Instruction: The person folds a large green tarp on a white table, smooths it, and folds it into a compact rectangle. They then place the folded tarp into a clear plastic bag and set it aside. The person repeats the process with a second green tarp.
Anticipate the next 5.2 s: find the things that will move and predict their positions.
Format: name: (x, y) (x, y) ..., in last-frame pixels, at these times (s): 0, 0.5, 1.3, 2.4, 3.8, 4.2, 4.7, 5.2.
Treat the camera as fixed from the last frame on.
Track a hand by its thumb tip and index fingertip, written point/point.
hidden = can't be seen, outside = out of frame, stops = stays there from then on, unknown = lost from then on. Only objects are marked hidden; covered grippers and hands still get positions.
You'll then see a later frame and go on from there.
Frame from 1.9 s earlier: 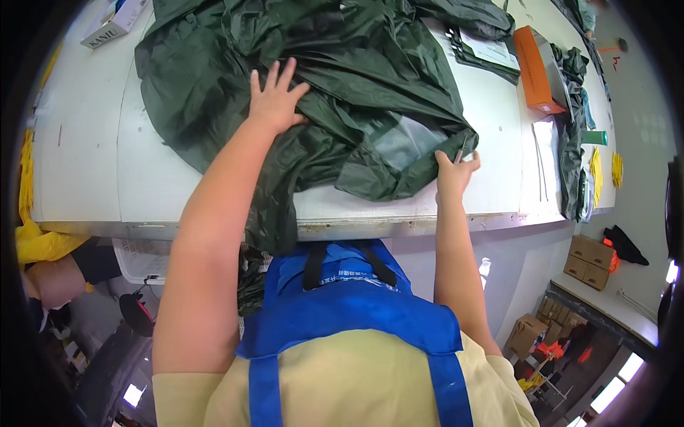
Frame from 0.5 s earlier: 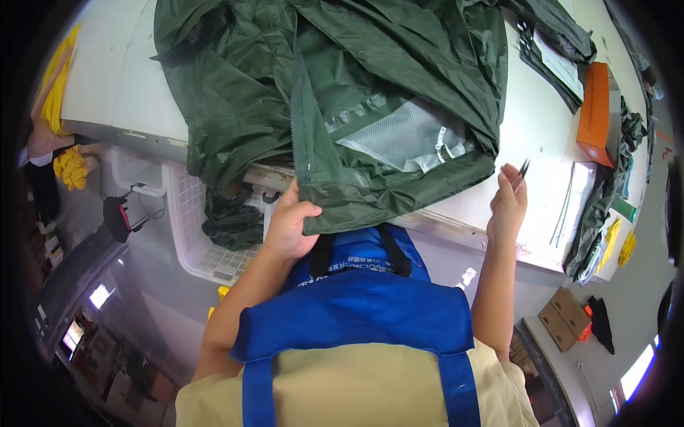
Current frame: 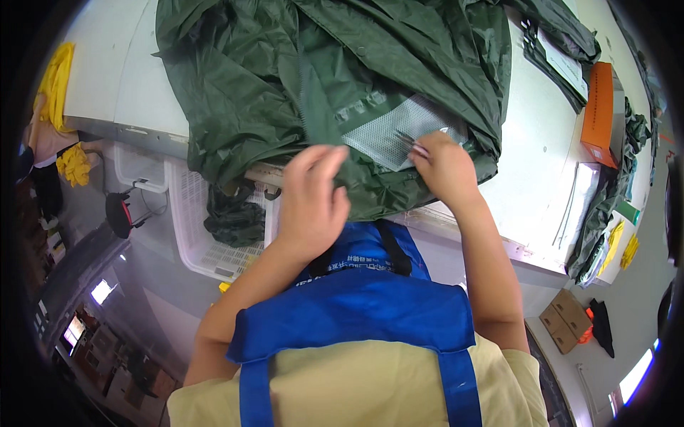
dark green rain jacket: (337, 85) (336, 81) (341, 78) (342, 82) (350, 70) (347, 70) (328, 69) (388, 60)
small metal thread snips: (411, 144) (437, 159) (450, 163) (433, 151) (505, 168) (503, 168) (470, 150) (582, 182)
left hand: (335, 188)/(340, 150) (414, 165)/(412, 156) (398, 154)/(396, 152) (390, 160)/(388, 158) (402, 197)/(419, 150) (377, 159)/(394, 119) (413, 158)/(423, 115) (283, 132)/(255, 87)
right hand: (412, 158)/(421, 148) (425, 167)/(432, 160) (446, 172)/(454, 163) (422, 165)/(437, 155) (493, 172)/(496, 168) (485, 174)/(484, 168) (446, 164)/(469, 136) (569, 180)/(579, 177)

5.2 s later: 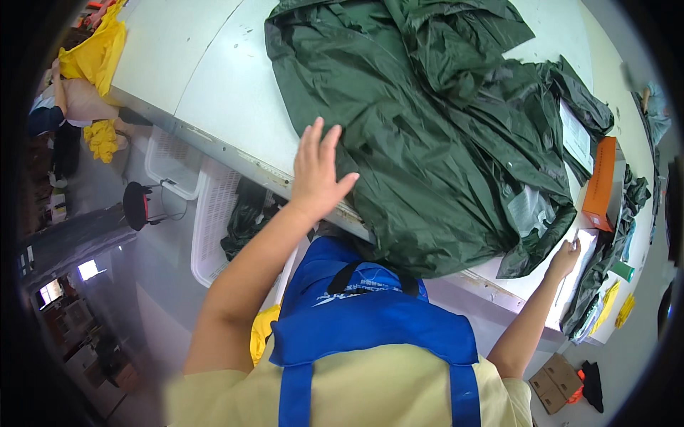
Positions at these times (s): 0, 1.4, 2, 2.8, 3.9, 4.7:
dark green rain jacket: (427, 128) (409, 84) (408, 84) (406, 83) (406, 81) (393, 92)
small metal thread snips: (575, 239) (536, 128) (549, 123) (485, 141) (482, 153) (475, 145)
left hand: (354, 176)/(345, 134) (420, 84)/(436, 91) (447, 131)/(454, 124) (441, 131)/(451, 119) (440, 123)/(450, 110) (420, 212)/(422, 192)
right hand: (564, 239)/(573, 235) (518, 118)/(516, 117) (531, 121)/(530, 120) (493, 157)/(499, 126) (485, 167)/(491, 139) (449, 147)/(455, 151)

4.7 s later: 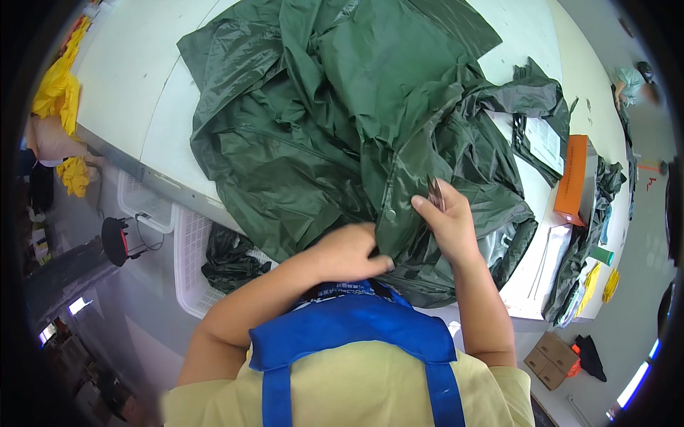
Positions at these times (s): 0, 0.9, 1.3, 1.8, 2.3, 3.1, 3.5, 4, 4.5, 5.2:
dark green rain jacket: (353, 144) (340, 145) (332, 142) (342, 141) (358, 202) (294, 149) (309, 142) (297, 138) (245, 144) (248, 155)
small metal thread snips: (436, 194) (459, 187) (447, 209) (391, 258) (420, 191) (355, 208) (403, 169) (355, 155) (329, 159) (323, 211)
left hand: (386, 261)/(387, 239) (358, 201)/(343, 202) (370, 203)/(364, 194) (333, 137)/(328, 143) (350, 119)/(349, 120) (342, 218)/(339, 208) (250, 129)/(236, 120) (237, 126)/(232, 125) (252, 195)/(245, 195) (281, 230)/(270, 230)
right hand: (411, 200)/(417, 200) (431, 178)/(423, 171) (418, 197)/(417, 194) (363, 254)/(378, 235) (401, 175)/(424, 177) (354, 222)/(341, 190) (376, 185)/(383, 174) (334, 167)/(339, 156) (301, 185)/(319, 184) (304, 224)/(319, 216)

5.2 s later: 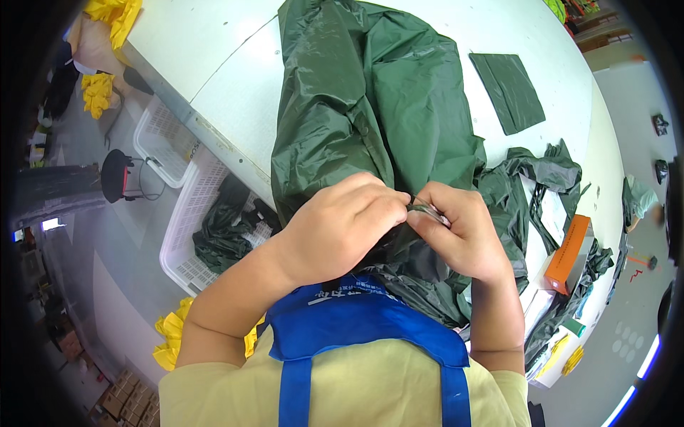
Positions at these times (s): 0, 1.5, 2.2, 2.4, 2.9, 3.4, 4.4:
dark green rain jacket: (385, 144) (442, 194) (425, 186) (417, 184) (421, 191) (406, 195) (430, 192)
small metal thread snips: (431, 213) (545, 239) (460, 202) (462, 210) (475, 224) (414, 180) (528, 255)
left hand: (390, 218)/(391, 214) (346, 108)/(358, 97) (395, 124)/(393, 98) (389, 111)/(382, 102) (389, 101)/(381, 103) (393, 108)/(390, 104) (358, 91)/(361, 87)
right hand: (412, 219)/(423, 217) (539, 232)/(533, 227) (427, 187)/(438, 186) (438, 201)/(469, 198) (459, 232)/(474, 214) (417, 191)/(434, 182) (521, 255)/(519, 252)

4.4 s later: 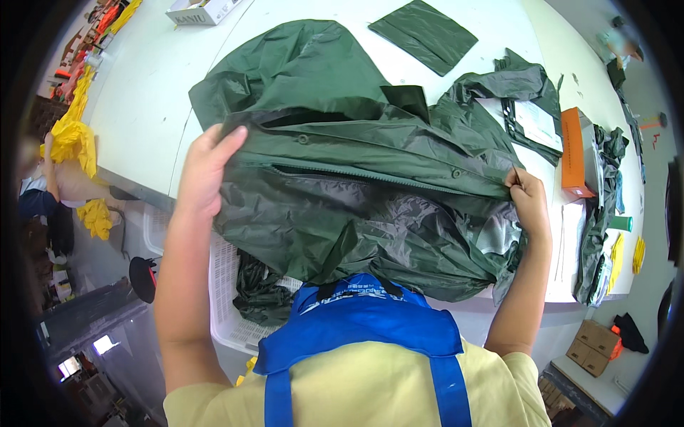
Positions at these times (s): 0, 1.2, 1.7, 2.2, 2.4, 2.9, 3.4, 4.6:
dark green rain jacket: (358, 171) (350, 206) (358, 181) (377, 177) (376, 173) (381, 169) (392, 170) (403, 168)
small metal thread snips: (516, 177) (344, 153) (433, 194) (521, 247) (502, 236) (510, 234) (514, 239) (495, 248)
left hand: (243, 129)/(251, 122) (294, 120)/(302, 118) (241, 97)/(254, 97) (208, 105)/(215, 111) (214, 127)/(206, 123) (449, 243)/(472, 223) (484, 226)/(480, 224) (478, 229)/(475, 221)
right hand: (508, 181)/(504, 179) (319, 159)/(337, 168) (425, 196)/(435, 197) (511, 246)/(515, 254) (496, 239)/(501, 237) (503, 231)/(504, 229) (507, 234)/(509, 232) (486, 242)/(489, 241)

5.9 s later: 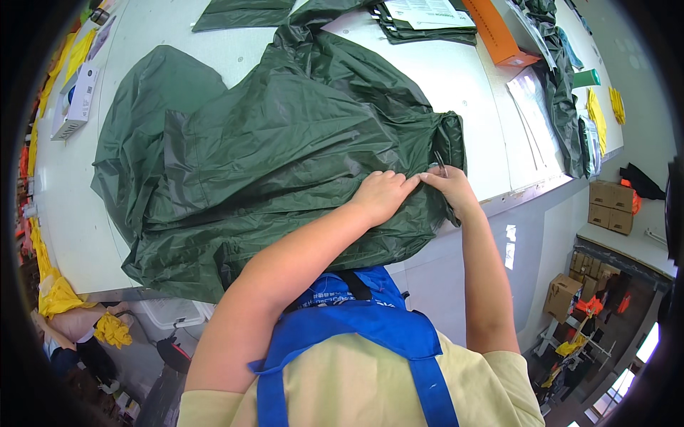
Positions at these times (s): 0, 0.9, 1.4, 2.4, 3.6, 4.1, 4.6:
dark green rain jacket: (283, 160) (276, 169) (277, 165) (260, 184) (214, 190) (188, 223) (159, 240)
small metal thread snips: (440, 164) (438, 171) (480, 149) (327, 193) (204, 228) (181, 216) (152, 214)
left hand: (402, 193)/(412, 183) (330, 214)/(339, 195) (274, 234)/(273, 212) (244, 248)/(232, 228) (181, 261)/(175, 237) (150, 259)/(146, 252) (157, 279)/(157, 273)
right hand: (425, 177)/(428, 176) (424, 181)/(431, 180) (472, 155)/(478, 150) (321, 206)/(327, 192) (212, 219)/(200, 218) (188, 206)/(171, 212) (160, 214)/(143, 220)

